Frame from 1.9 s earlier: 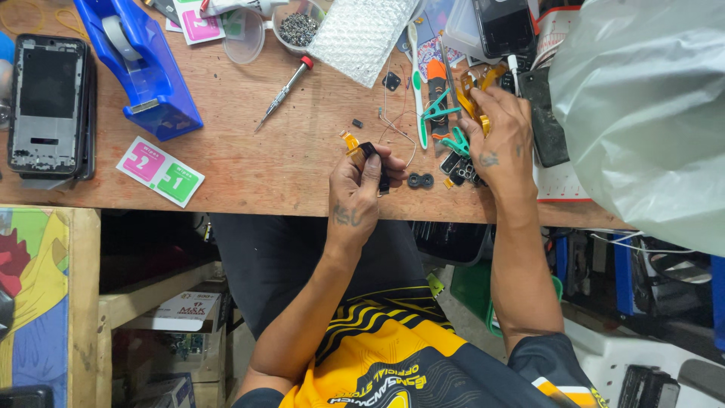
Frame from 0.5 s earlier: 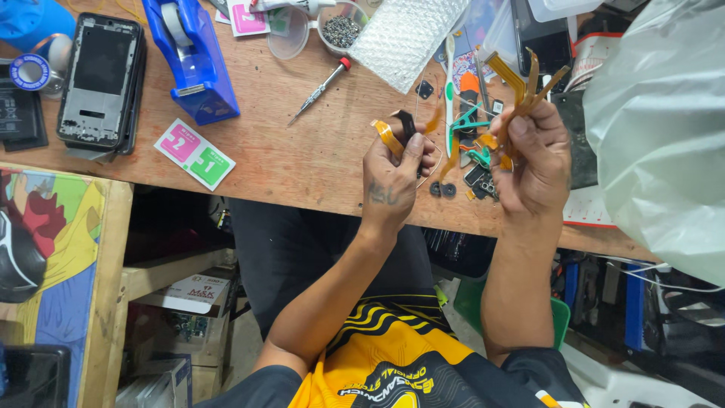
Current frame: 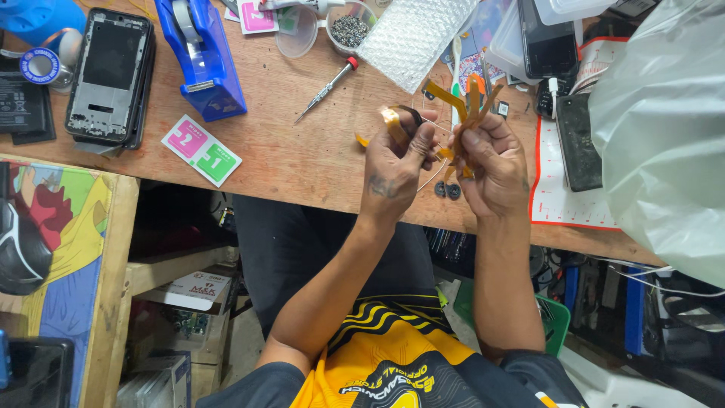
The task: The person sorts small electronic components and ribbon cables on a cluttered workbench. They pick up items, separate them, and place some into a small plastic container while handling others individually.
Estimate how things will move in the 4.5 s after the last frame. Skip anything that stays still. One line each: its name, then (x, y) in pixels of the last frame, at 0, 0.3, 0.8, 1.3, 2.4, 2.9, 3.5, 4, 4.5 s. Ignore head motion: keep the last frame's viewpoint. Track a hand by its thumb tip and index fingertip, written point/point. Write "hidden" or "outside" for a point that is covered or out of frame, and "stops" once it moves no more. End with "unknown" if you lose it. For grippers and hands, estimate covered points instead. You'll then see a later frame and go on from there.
bunch of black and orange ribbon cables: (402, 125) (380, 123) (319, 112) (383, 137) (403, 147) (350, 156) (359, 149) (373, 155) (376, 158)
bunch of orange ribbon cables: (468, 116) (457, 120) (470, 111) (423, 125) (406, 140) (344, 131) (359, 134) (375, 142) (377, 142)
long curved orange ribbon cable: (364, 141) (364, 141) (364, 141) (364, 141) (364, 141) (364, 141) (406, 139) hidden hidden
thin white antenna cable: (434, 125) (424, 130) (360, 113) stops
left hand: (431, 126)/(433, 123) (412, 118)/(412, 128) (349, 105)/(338, 87) (403, 128)/(415, 124) (408, 153)/(422, 141) (339, 137)/(354, 129) (367, 143)/(378, 138) (383, 150)/(395, 146) (387, 151)/(398, 149)
right hand: (471, 134)/(472, 119) (458, 132)/(462, 118) (470, 122)/(478, 112) (427, 140)/(436, 124) (421, 153)/(418, 129) (407, 148)/(397, 130) (435, 152)/(438, 145) (441, 163)/(440, 151) (446, 179)/(461, 182)

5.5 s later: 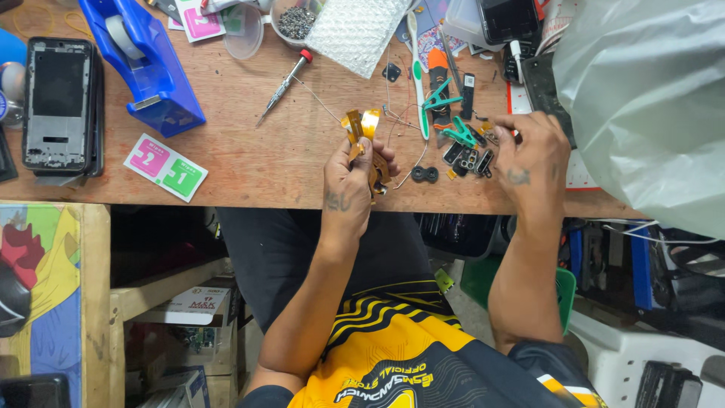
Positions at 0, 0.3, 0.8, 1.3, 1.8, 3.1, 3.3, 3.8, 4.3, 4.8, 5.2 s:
bunch of black and orange ribbon cables: (365, 150) (368, 151) (371, 148) (393, 161) (268, 215) hidden hidden hidden hidden hidden hidden
bunch of orange ribbon cables: (367, 141) (370, 142) (373, 141) (403, 152) (265, 201) hidden hidden hidden hidden hidden hidden
small bent amber ribbon cable: (489, 127) (481, 124) (498, 118) (415, 148) (265, 194) hidden hidden hidden hidden hidden hidden
black double-ring camera lens cover: (425, 175) (425, 175) (425, 175) (425, 175) (425, 175) (425, 175) (425, 175) (425, 175) (425, 175) (429, 143) (421, 157)
left hand: (366, 141)/(380, 147) (369, 141)/(384, 147) (376, 140)/(391, 142) (398, 155)/(416, 155) (274, 214)/(280, 198) (162, 333)/(147, 340) (158, 350)/(141, 351) (361, 221)/(355, 210) (431, 169)/(425, 162) (425, 141)/(435, 130) (455, 148)/(442, 147)
right hand: (494, 127)/(492, 116) (479, 127)/(487, 124) (515, 102)/(521, 99) (420, 133)/(428, 123) (275, 190)/(286, 171) (203, 312)/(188, 289) (225, 290)/(211, 266) (455, 180)/(456, 163) (493, 171)/(504, 145) (484, 166)/(505, 151) (503, 153)/(507, 139)

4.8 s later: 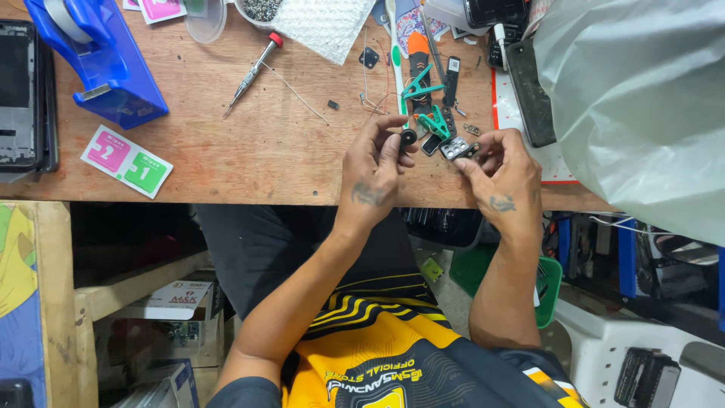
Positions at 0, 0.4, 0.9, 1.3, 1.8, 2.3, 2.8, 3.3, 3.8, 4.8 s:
black flex strip with white label: (451, 82) (451, 82) (451, 82) (462, 70) (349, 134) (172, 321) outside hidden hidden hidden
black double-ring camera lens cover: (406, 137) (400, 151) (398, 143) (396, 137) stops
left hand: (397, 135)/(408, 123) (429, 142)/(417, 141) (428, 126)/(431, 115) (407, 122)/(417, 103) (344, 158)/(346, 149) (162, 349)/(160, 350) (185, 397)/(193, 403) (157, 395)/outside (165, 354)/(163, 351) (389, 114)/(385, 91)
right hand: (460, 161)/(482, 146) (480, 147)/(483, 133) (469, 105)/(476, 95) (469, 87)/(474, 87) (365, 154)/(367, 158) (181, 337)/(181, 326) (176, 376)/(168, 361) (195, 360)/(193, 344) (255, 255)/(256, 247) (436, 148)/(448, 126)

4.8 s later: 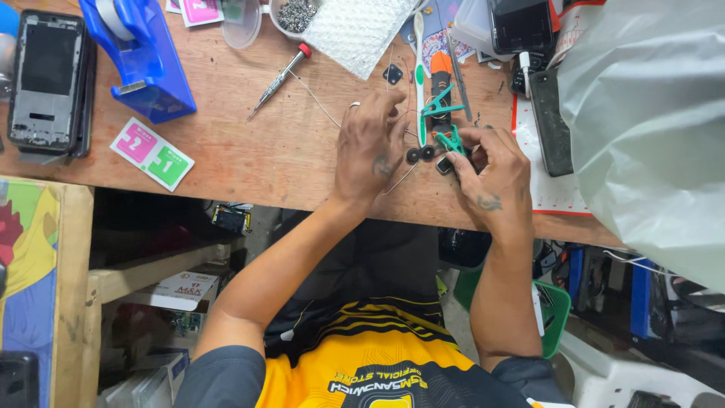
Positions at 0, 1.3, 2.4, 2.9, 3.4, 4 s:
green spring clamp: (451, 142) (474, 79) stops
left hand: (404, 118)/(401, 94) (392, 100)/(395, 84) (382, 103)/(387, 88) stops
right hand: (449, 154)/(462, 132) (407, 94)/(409, 81) (389, 92)/(391, 85) stops

